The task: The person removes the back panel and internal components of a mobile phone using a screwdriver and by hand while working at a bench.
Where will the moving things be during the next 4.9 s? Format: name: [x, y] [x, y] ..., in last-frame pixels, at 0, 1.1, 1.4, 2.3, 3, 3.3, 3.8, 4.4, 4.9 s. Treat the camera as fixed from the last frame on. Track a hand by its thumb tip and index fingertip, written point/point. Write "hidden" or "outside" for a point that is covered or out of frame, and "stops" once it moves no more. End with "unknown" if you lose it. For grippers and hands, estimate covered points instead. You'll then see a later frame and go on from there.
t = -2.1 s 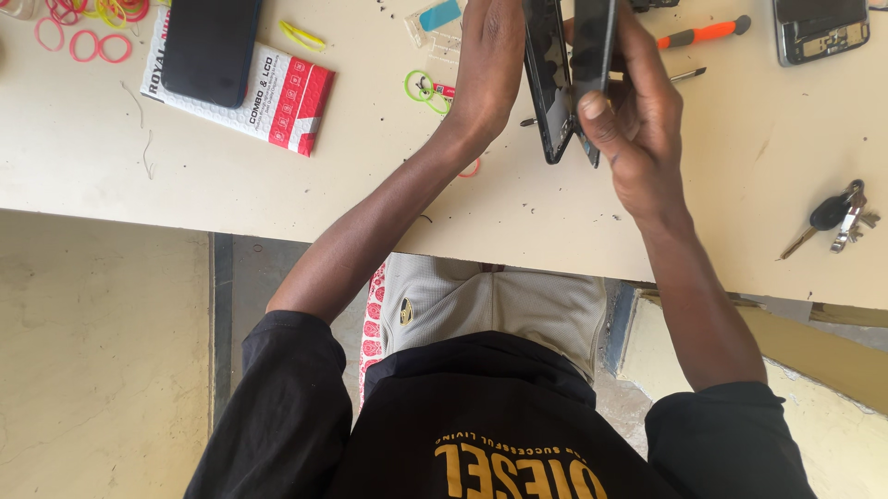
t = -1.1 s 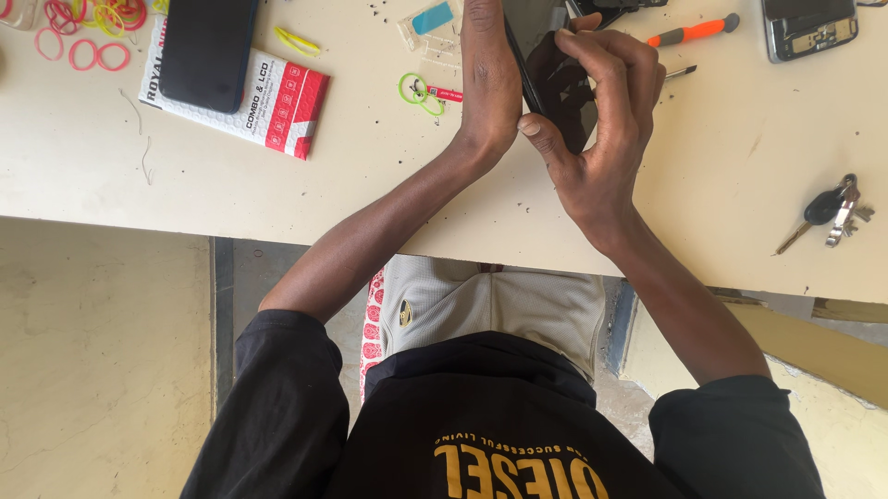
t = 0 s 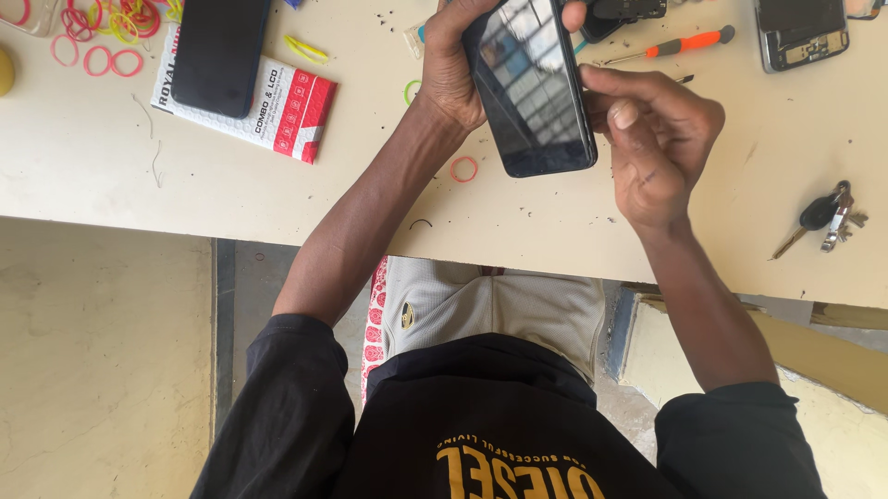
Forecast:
black smartphone body: [529, 78] [532, 58] [535, 60] [546, 57] [548, 57] [547, 54] [536, 63] [547, 66] [560, 60]
right hand: [620, 108]/[596, 76] [518, 155]/[601, 48] [519, 144]/[608, 49] [584, 121]/[605, 88] [530, 139]/[639, 46] [536, 131]/[637, 46] [587, 128]/[618, 84] [607, 122]/[621, 111] [615, 124]/[640, 98]

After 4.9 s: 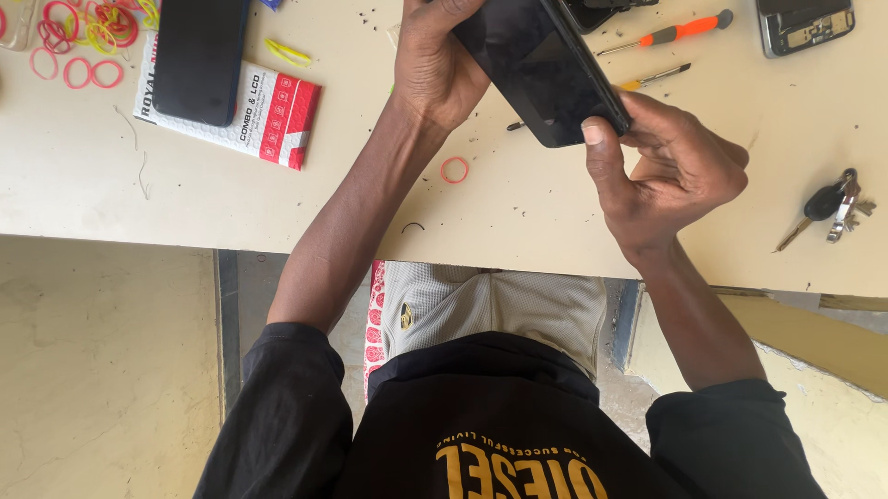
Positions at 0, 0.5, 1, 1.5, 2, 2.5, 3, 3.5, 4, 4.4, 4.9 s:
black smartphone body: [538, 60] [515, 47] [525, 60] [513, 43] [520, 39] [516, 45] [495, 55] [500, 54] [508, 54] [519, 57] [522, 58]
orange and grey screwdriver: [669, 35] [669, 35] [669, 35] [669, 35] [675, 40] [682, 47] [730, 99] [679, 165] [652, 198] [635, 211] [632, 211]
right hand: [596, 123]/[620, 95] [574, 111]/[591, 95] [583, 133]/[612, 118] [571, 97]/[571, 90] [650, 55]/[636, 53] [700, 9]/outside [645, 104]/[643, 84] [607, 121]/[628, 122] [592, 119]/[606, 131] [605, 124]/[603, 136] [599, 123]/[604, 134]

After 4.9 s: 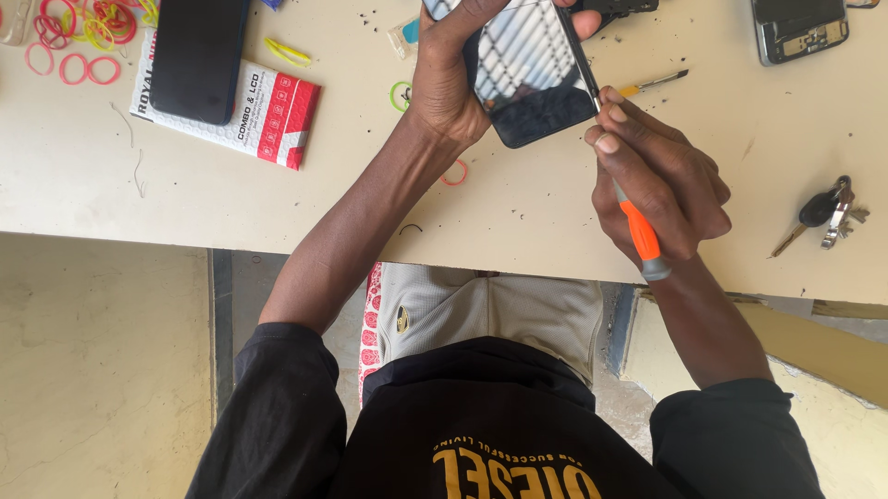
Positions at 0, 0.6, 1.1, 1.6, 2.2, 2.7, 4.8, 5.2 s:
black smartphone body: [522, 58] [520, 65] [529, 58] [531, 42] [521, 41] [605, 67] outside [596, 18]
orange and grey screwdriver: [631, 211] [649, 205] [674, 124] [621, 147] [639, 136] [702, 118] [706, 72] [663, 90]
left hand: outside [497, 2]/outside [499, 4]/outside [500, 5]/outside outside [614, 107]/[623, 60] unknown
right hand: [598, 123]/[603, 134] [601, 130]/[617, 138] [593, 132]/[644, 64] [522, 137]/[620, 39] [562, 105]/[604, 76] [572, 85]/[643, 15] [630, 29]/outside [603, 43]/[640, 14]

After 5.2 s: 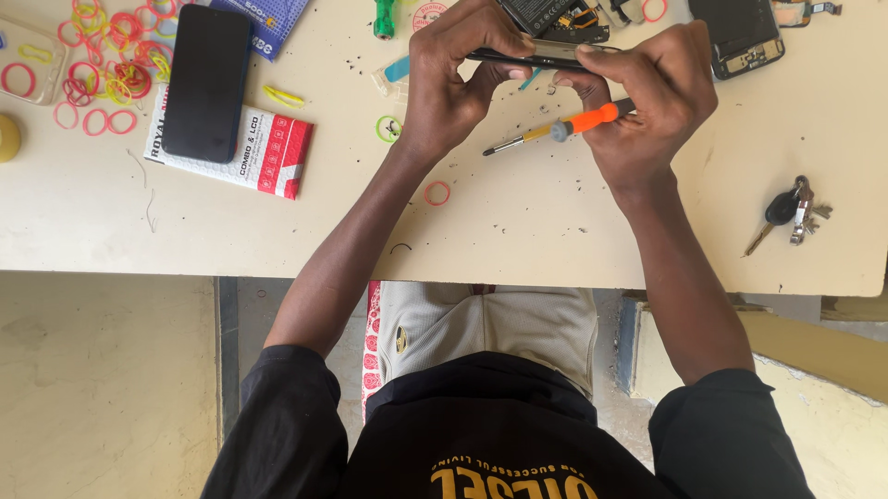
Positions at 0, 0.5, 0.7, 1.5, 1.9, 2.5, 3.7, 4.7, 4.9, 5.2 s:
black smartphone body: [548, 55] [558, 70] [568, 60] [563, 68] [567, 60] [568, 77] [531, 27] [532, 11] [557, 53] [589, 104]
orange and grey screwdriver: [608, 114] [610, 115] [628, 98] [655, 106] [675, 105] [643, 151] [643, 126] [639, 122] [657, 127] [680, 162]
left hand: [529, 65]/[519, 55] [526, 73]/[544, 53] [525, 59]/[536, 40] [554, 88]/[551, 67] [553, 78]/[564, 36] [550, 88]/[547, 59] [509, 39]/[502, 3] [504, 43]/[489, 11] [522, 73]/[519, 37] [459, 22]/[584, 31]
right hand: [557, 76]/[584, 50] [555, 81]/[591, 64] [563, 75]/[602, 44] [587, 67]/[612, 38] [604, 66]/[633, 44] [578, 85]/[611, 84] [591, 76]/[602, 62] [577, 79]/[608, 63] [598, 75]/[615, 61] [653, 70]/[661, 57]

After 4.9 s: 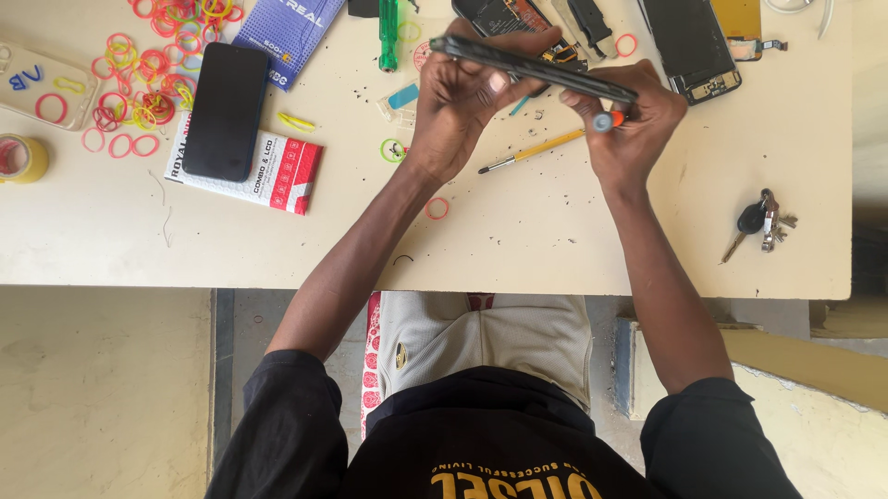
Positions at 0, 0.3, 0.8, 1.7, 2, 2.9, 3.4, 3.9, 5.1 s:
black smartphone body: [534, 69] [562, 106] [526, 76] [519, 96] [505, 112] [500, 110] [515, 135] [586, 98] [473, 143]
orange and grey screwdriver: [616, 118] [635, 140] [672, 85] [634, 113] stops
flat blue box: [291, 29] [291, 29] [291, 29] [291, 29] [291, 29] [291, 29] [392, 54] [481, 76] [474, 157]
left hand: [506, 83]/[503, 54] [456, 33]/[554, 47] [488, 66]/[513, 46] [493, 34]/[550, 57] [461, 37]/[540, 50] [476, 47]/[484, 52] unknown
right hand: [569, 90]/[582, 77] [611, 81]/[617, 71] [644, 50]/[637, 24] [547, 89]/[548, 87] [533, 102]/[537, 103] [526, 114]/[523, 102] [538, 137]/[531, 128] [606, 102]/[608, 93] [479, 106]/[477, 74]

